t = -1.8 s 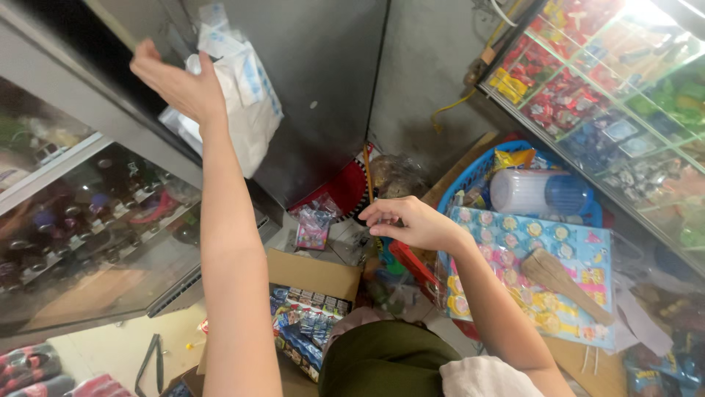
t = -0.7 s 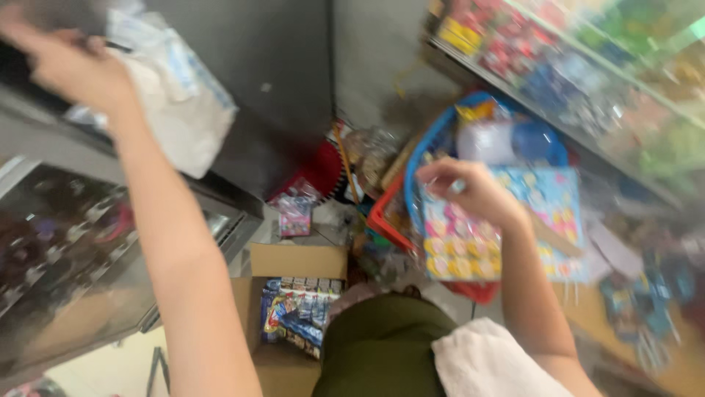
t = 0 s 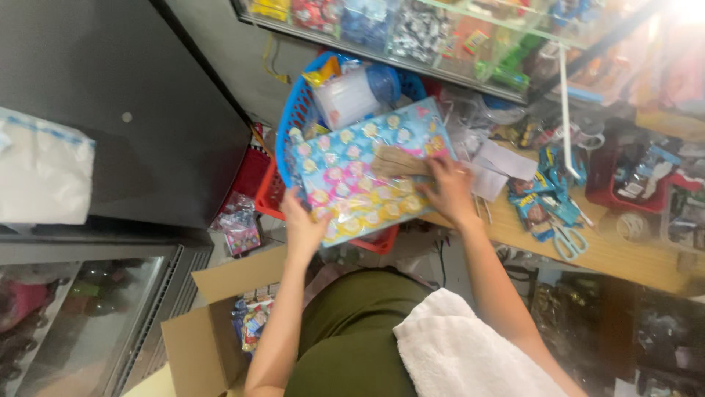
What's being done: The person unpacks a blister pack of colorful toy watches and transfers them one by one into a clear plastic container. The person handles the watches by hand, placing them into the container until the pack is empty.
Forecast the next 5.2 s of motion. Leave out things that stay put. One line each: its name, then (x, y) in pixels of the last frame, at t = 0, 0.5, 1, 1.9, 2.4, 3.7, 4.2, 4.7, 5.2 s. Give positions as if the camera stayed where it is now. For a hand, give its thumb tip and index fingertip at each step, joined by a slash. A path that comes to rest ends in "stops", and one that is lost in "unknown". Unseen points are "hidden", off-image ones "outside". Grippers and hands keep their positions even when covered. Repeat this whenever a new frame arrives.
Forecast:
blue card of toy watches: (374, 172) (392, 181) (409, 221) (414, 244) (467, 246) (695, 254) outside (685, 255) (696, 263)
wooden-handled brush: (408, 164) (481, 155) (503, 208) (520, 259) (593, 284) outside outside outside outside
clear plastic wrapper: (374, 172) (392, 181) (409, 221) (414, 244) (465, 246) (693, 253) outside (682, 254) (694, 262)
pink toy watch: hidden (400, 161) (420, 201) (436, 226) (492, 238) (696, 254) outside (680, 252) (687, 261)
pink toy watch: hidden (346, 197) (361, 231) (365, 246) (404, 244) (595, 229) (621, 234) (587, 233) (606, 233)
left hand: (331, 214)/(295, 187) (326, 217)/(294, 208) (341, 241)/(311, 236) (325, 242)/(331, 233) (366, 229)/(376, 218) (574, 196)/(576, 188) (606, 197)/(603, 187) (560, 202)/(548, 191) (602, 220)/(592, 196)
right hand: (421, 190)/(430, 163) (468, 185)/(464, 174) (480, 231)/(482, 232) (487, 272)/(488, 266) (542, 294)/(545, 274) outside outside outside outside

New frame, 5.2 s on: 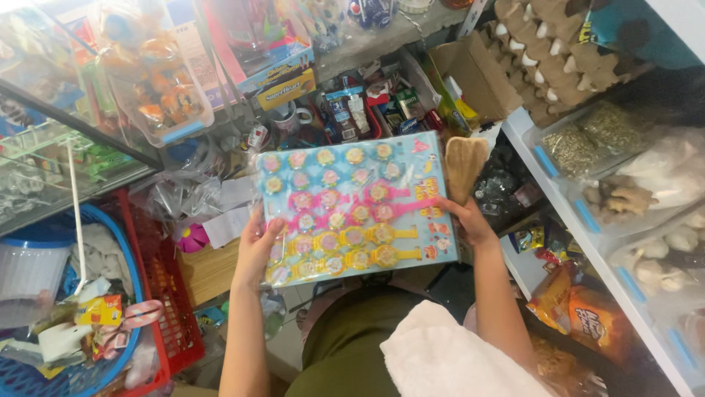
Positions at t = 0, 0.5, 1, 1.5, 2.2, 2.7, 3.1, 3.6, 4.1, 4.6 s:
blue card of toy watches: (355, 207) (354, 196) (324, 223) (283, 261) (286, 264) (348, 207) (345, 207) (350, 205) (339, 209) (329, 227)
wooden-handled brush: (463, 171) (471, 160) (406, 161) (331, 178) (253, 184) stops
clear plastic wrapper: (352, 207) (351, 197) (322, 224) (283, 261) (286, 264) (346, 208) (343, 208) (348, 206) (339, 209) (329, 227)
pink toy watch: (378, 192) (376, 185) (338, 204) (288, 236) (298, 239) (370, 198) (363, 200) (371, 198) (353, 201) (353, 213)
pink toy watch: (305, 222) (299, 214) (281, 248) (249, 295) (256, 297) (309, 226) (299, 227) (307, 218) (293, 227) (297, 256)
left hand: (282, 221)/(274, 200) (273, 212)/(262, 187) (259, 252)/(252, 246) (223, 305)/(219, 298) (228, 306)/(214, 302) (278, 243)/(264, 221) (278, 243)/(267, 225) (272, 236)/(257, 220) (270, 235)/(252, 231) (263, 251)/(258, 243)
right hand: (440, 202)/(433, 190) (443, 195)/(439, 177) (395, 197)/(390, 186) (332, 198)/(335, 197) (329, 226)/(325, 212) (409, 202)/(405, 190) (402, 204)/(397, 192) (409, 204)/(403, 191) (395, 193)/(391, 187) (388, 195)/(380, 185)

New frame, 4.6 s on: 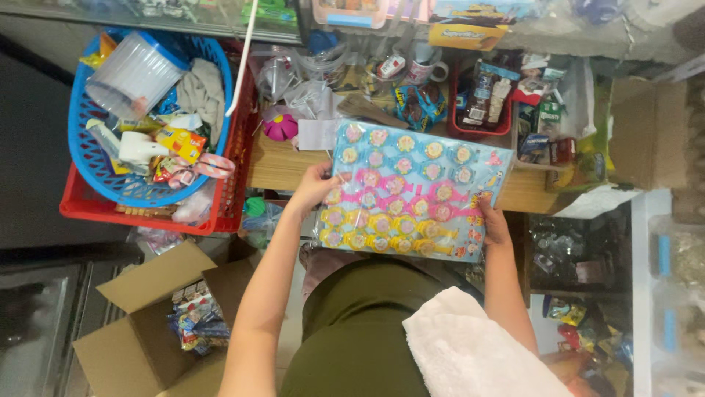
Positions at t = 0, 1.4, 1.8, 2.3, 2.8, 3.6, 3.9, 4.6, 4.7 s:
blue card of toy watches: (413, 191) (276, 225) (251, 228) (223, 235) (176, 191) (121, 231) (22, 205) (87, 199) (85, 197)
clear plastic wrapper: (413, 191) (219, 242) (190, 246) (148, 259) (65, 220) (127, 225) (33, 200) outside outside
pink toy watch: (444, 192) (305, 206) (268, 206) (241, 211) (239, 213) (237, 216) (154, 177) (204, 207) (204, 205)
pink toy watch: (368, 200) (238, 250) (207, 261) (194, 263) (153, 270) (82, 283) (1, 297) (66, 276) (65, 275)
left hand: (348, 176)/(344, 167) (187, 238)/(189, 224) (174, 271)/(166, 244) (176, 267)/(166, 241) (191, 221)/(156, 190) (55, 297)/(29, 270) outside (38, 289)/(10, 262) (37, 289)/(10, 263)
right hand: (483, 195)/(477, 181) (356, 183)/(347, 178) (340, 156)/(338, 170) (298, 162)/(310, 149) (139, 208)/(147, 204) (410, 163)/(418, 172) (354, 233)/(359, 230) (208, 155)/(200, 147) (217, 147)/(211, 141)

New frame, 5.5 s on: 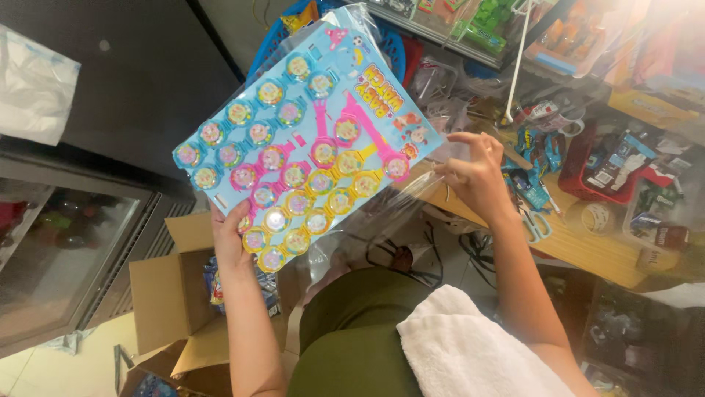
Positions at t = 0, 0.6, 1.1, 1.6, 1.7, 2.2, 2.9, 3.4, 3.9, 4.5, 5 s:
blue card of toy watches: (308, 143) (310, 218) (316, 209) (443, 212) (455, 216) (471, 178) (412, 213) (434, 209) (480, 174) (481, 187) (488, 202)
clear plastic wrapper: (350, 149) (373, 90) (253, 261) stops
pink toy watch: (395, 168) (380, 286) (382, 270) (480, 283) (493, 286) (544, 229) (508, 224) (556, 208) (599, 198) (518, 126) (567, 164)
pink toy watch: (264, 195) (246, 251) (256, 237) (394, 213) (406, 215) (428, 197) (386, 241) (404, 234) (450, 181) (452, 196) (451, 208)
left hand: (248, 204)/(228, 176) (226, 252)/(220, 216) (242, 238)/(235, 205) (364, 199)/(371, 182) (378, 207)/(386, 192) (387, 198)/(396, 191) (373, 248)/(372, 228) (393, 241)/(392, 219) (444, 180)/(437, 169) (450, 198)/(422, 171) (450, 205)/(427, 197)
right hand: (443, 177)/(439, 169) (463, 140)/(455, 141) (412, 180)/(387, 187) (530, 223)/(527, 208) (547, 222)/(543, 208) (555, 236)/(572, 201) (500, 233)/(510, 216) (567, 204)/(567, 198) (611, 196)/(610, 183) (524, 131)/(530, 111) (554, 153)/(554, 154)

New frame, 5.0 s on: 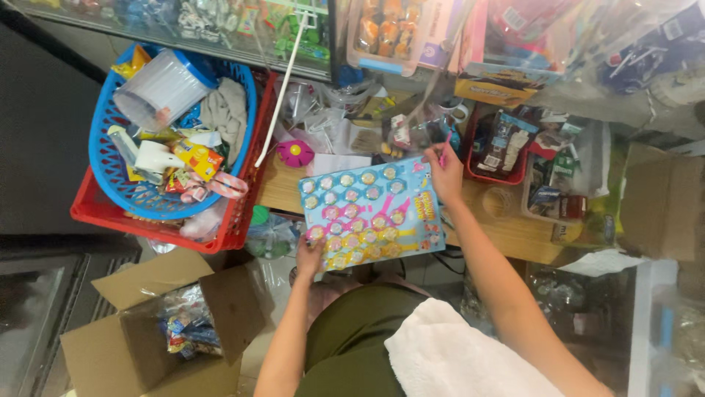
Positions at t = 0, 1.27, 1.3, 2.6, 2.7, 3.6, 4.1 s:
blue card of toy watches: (372, 213) (375, 206) (376, 204) (395, 202) (394, 202) (313, 253) (203, 192)
pink toy watch: (443, 158) (415, 198) (413, 198) (275, 187) (282, 185) (366, 156) (283, 214)
pink toy watch: (336, 227) (340, 219) (340, 218) hidden hidden (243, 294) (156, 254)
clear round plastic container: (416, 127) (369, 180) (362, 178) (274, 189) (276, 183) (380, 131) (290, 187)
left hand: (330, 226)/(314, 220) (332, 215)/(316, 210) (333, 215)/(315, 209) (342, 232)/(292, 210) (339, 228)/(289, 204) (251, 308)/(243, 281) (168, 256)/(156, 245)
right hand: (427, 149)/(430, 150) (410, 173)/(401, 180) (405, 176)/(396, 183) (264, 200)/(268, 192) (280, 211)/(279, 198) (403, 174)/(398, 168) (323, 219)/(312, 215)

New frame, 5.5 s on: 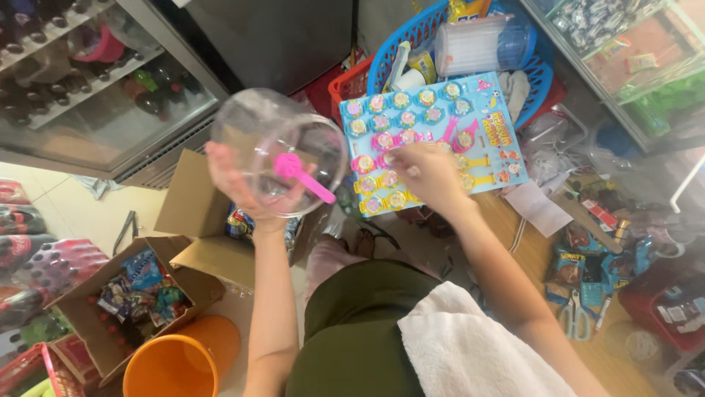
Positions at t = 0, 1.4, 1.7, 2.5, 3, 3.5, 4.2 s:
pink toy watch: (289, 167) (280, 189) (282, 191) (281, 191) (280, 195) (284, 194) (301, 184)
pink toy watch: (363, 163) (350, 167) (349, 165) (345, 164) (347, 166) (357, 143) (318, 175)
clear round plastic container: (281, 152) (268, 173) (271, 175) (270, 175) (269, 179) (272, 178) (290, 163)
left hand: (313, 169)/(233, 174) (305, 188)/(211, 188) (307, 188)/(212, 189) (306, 188)/(210, 189) (304, 191)/(209, 195) (307, 190)/(211, 194) (324, 181)/(257, 173)
right hand: (394, 162)/(389, 155) (360, 177)/(352, 162) (357, 177)/(352, 157) (349, 181)/(345, 155) (353, 180)/(344, 159) (358, 158)/(356, 142) (345, 186)/(330, 174)

